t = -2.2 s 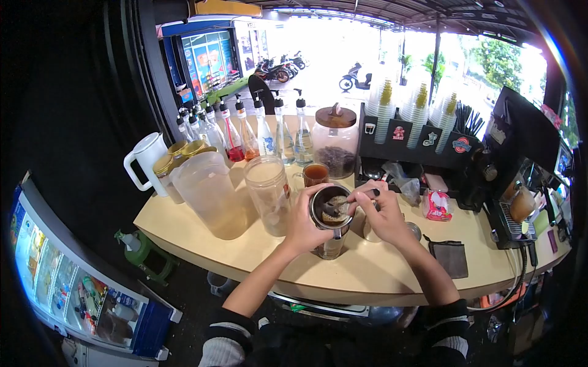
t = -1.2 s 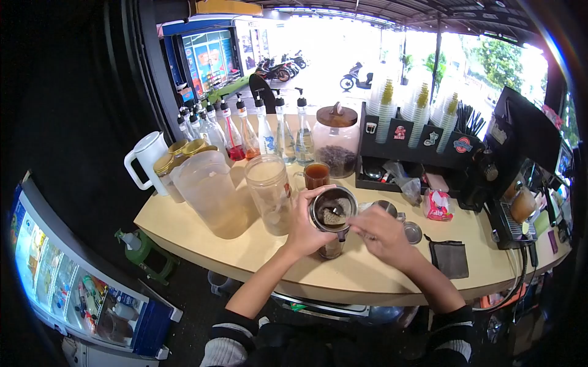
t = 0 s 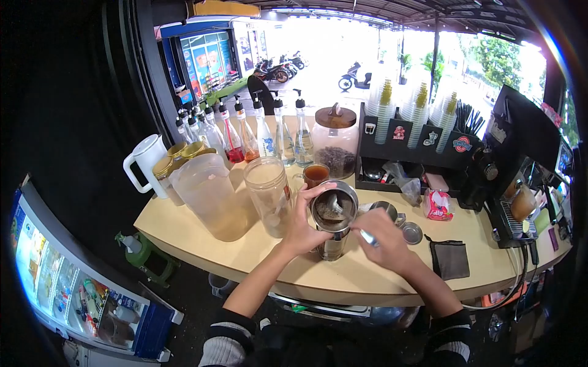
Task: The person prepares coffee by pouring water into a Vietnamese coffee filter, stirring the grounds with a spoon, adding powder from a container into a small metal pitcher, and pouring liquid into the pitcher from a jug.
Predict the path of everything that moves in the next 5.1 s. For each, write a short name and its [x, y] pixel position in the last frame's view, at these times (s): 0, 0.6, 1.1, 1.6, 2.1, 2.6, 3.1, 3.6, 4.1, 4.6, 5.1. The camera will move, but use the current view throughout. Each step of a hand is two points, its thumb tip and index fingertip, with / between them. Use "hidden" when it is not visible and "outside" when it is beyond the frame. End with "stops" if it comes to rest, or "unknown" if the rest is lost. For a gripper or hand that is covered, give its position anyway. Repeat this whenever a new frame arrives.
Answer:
steel Vietnamese coffee filter: [334, 207] [334, 211] [334, 218] stops
metal spoon: [354, 228] [358, 214] [353, 209] [340, 205] [321, 200] [308, 196] [306, 193] [307, 193] [306, 189] [293, 185] [287, 186]
small steel pitcher: [383, 213] [383, 213] [383, 213] [383, 213] [382, 221] [382, 185] [353, 172] [347, 170] [347, 171] [336, 163] [335, 160]
left hand: [343, 231]/[321, 191] [339, 229]/[326, 187] [326, 237]/[322, 191] [338, 206]/[336, 202] [314, 196]/[314, 196] [300, 195]/[304, 193] [298, 192]/[304, 191] [299, 192]/[305, 193] [298, 189]/[304, 186] [285, 185]/[290, 181] [280, 185]/[285, 184]
right hand: [352, 237]/[352, 228] [363, 219]/[361, 210] [355, 209]/[354, 201] [385, 203]/[382, 196] [397, 218]/[397, 224] [403, 183]/[407, 183] [375, 170]/[388, 169] [370, 172]/[383, 173] [373, 175]/[386, 175] [366, 169]/[379, 170] [367, 167]/[380, 167]

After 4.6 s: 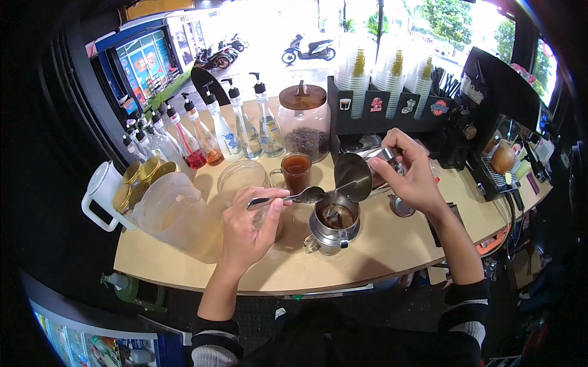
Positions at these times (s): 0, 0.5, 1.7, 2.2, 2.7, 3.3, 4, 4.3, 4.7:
steel Vietnamese coffee filter: [335, 220] [335, 220] [335, 220] [335, 220] [335, 220] [331, 215] [334, 216] [332, 215] [331, 200]
metal spoon: [288, 198] [283, 201] [305, 203] [317, 212] [342, 222] [357, 217] [358, 208] [354, 207] [359, 196]
small steel pitcher: [359, 174] [356, 171] [377, 190] [387, 205] [378, 225] stops
left hand: [279, 200]/[284, 194] [274, 203]/[278, 198] [298, 207]/[301, 200] [311, 218]/[312, 209] [341, 220]/[342, 212] [346, 237]/[333, 237] [331, 236]/[335, 236] [329, 235]/[333, 237] [325, 230]/[329, 229]
right hand: [371, 162]/[386, 160] [370, 158]/[385, 155] [384, 173]/[399, 170] [394, 181]/[400, 182] [388, 196]/[390, 186] [362, 223]/[361, 216] [361, 208]/[359, 203] [362, 204]/[356, 205] [368, 190]/[360, 189]

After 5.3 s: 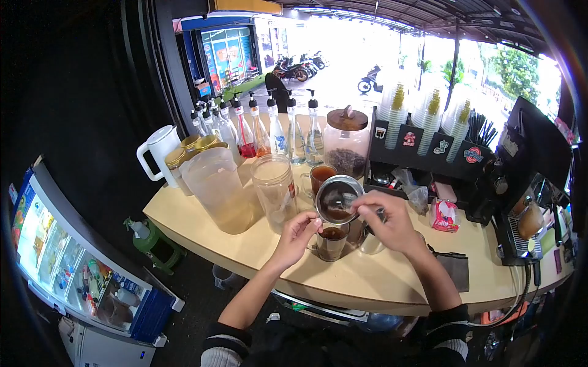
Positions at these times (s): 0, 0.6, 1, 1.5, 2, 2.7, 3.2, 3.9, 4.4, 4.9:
metal spoon: [353, 208] [348, 216] [348, 210] [354, 205] [349, 211] [344, 198] [342, 201] [373, 204] [419, 243] [395, 260]
left hand: [318, 220]/[322, 222] [315, 220]/[318, 221] [314, 218]/[319, 219] [316, 219]/[321, 218] [313, 217]/[316, 217] [307, 209]/[311, 208] [308, 210]/[310, 209] [310, 209]/[311, 210] [306, 200]/[311, 207] [307, 197]/[312, 206]
right hand: [362, 206]/[358, 201] [351, 220]/[348, 211] [353, 216]/[349, 207] [361, 208]/[353, 206] [360, 207]/[350, 208] [352, 198]/[343, 198] [348, 196]/[349, 206] [390, 209]/[383, 210] [428, 244]/[423, 243] [402, 279]/[395, 271]

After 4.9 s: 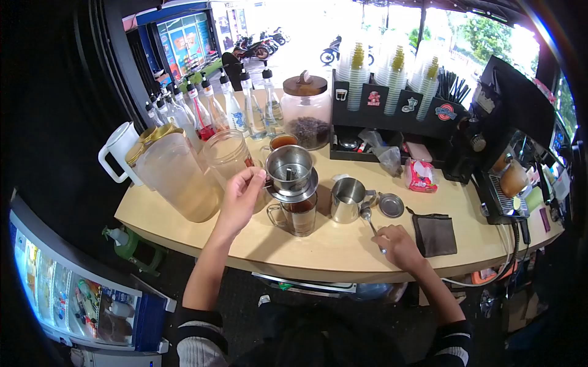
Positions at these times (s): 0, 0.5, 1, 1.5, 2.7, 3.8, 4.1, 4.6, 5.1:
small steel pitcher: [348, 200] [348, 200] [351, 196] [343, 159] [304, 134] [355, 193] [348, 195] [347, 195] [340, 195]
left hand: [263, 170]/[270, 179] [272, 182]/[277, 186] [275, 192]/[273, 189] [282, 193]/[278, 189] [278, 190]/[278, 190] [259, 173]/[266, 179] [263, 180]/[269, 186] [269, 185]/[274, 190] [237, 202]/[212, 187]
right hand: [384, 247]/[375, 239] [382, 198]/[383, 188] [370, 186]/[371, 191] [366, 148]/[374, 149] [319, 128]/[334, 124] [373, 175]/[376, 184] [367, 180]/[369, 189] [365, 186]/[365, 191] [371, 188]/[374, 181]

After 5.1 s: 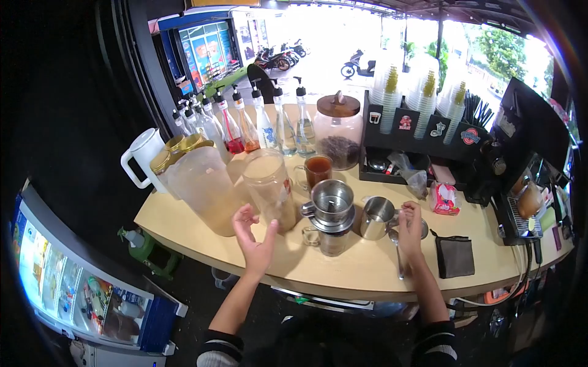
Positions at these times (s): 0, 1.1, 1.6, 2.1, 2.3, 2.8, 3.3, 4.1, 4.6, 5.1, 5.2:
clear plastic powder jar: [270, 190] [274, 211] [273, 213] [268, 210] [270, 203] [265, 190] stops
white plastic scoop: hidden hidden hidden [253, 213] [244, 203] [294, 183] [367, 193] [358, 184] [356, 184] [365, 189] [366, 189]
left hand: [274, 222]/[249, 206] [272, 232]/[261, 192] [270, 232]/[258, 193] [268, 232]/[254, 193] [270, 231]/[254, 191] [276, 228]/[258, 194] [279, 227]/[261, 198] stops
right hand: [401, 211]/[403, 205] [288, 223]/[287, 219] [273, 226]/[274, 222] [255, 219]/[260, 212] [252, 208]/[257, 199] [311, 193]/[316, 184] [384, 206]/[382, 196] [376, 195]/[373, 188] [374, 197]/[370, 188] [383, 202]/[381, 193] [382, 205]/[381, 195]

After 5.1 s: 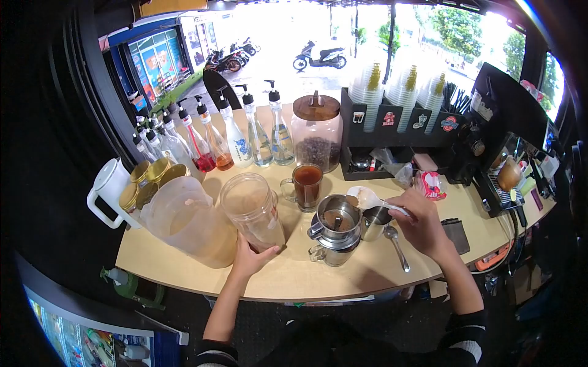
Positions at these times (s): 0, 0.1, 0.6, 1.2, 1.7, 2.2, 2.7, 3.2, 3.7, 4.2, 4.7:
clear plastic powder jar: [253, 212] [253, 212] [253, 211] [253, 212] [253, 212] [254, 211] [259, 213] [266, 211] [260, 206] [264, 212] [264, 212]
white plastic scoop: [373, 201] [374, 202] [372, 206] [372, 205] [371, 203] [369, 201] [340, 190] [255, 196] hidden hidden hidden
left hand: [279, 248]/[252, 220] [279, 248]/[252, 220] [278, 248]/[252, 219] [278, 248]/[251, 218] [279, 248]/[251, 218] [278, 248]/[249, 218] [279, 251]/[249, 220] [277, 249]/[247, 218] [275, 245]/[244, 216] [313, 251]/[281, 225] [347, 236]/[321, 199]
right hand: [393, 212]/[390, 203] [393, 215]/[391, 205] [394, 218]/[390, 208] [394, 218]/[391, 208] [394, 216]/[390, 208] [393, 214]/[389, 206] [364, 199]/[361, 191] [277, 192]/[263, 188] [334, 193]/[324, 180] [394, 208]/[389, 205] [393, 211]/[390, 207]

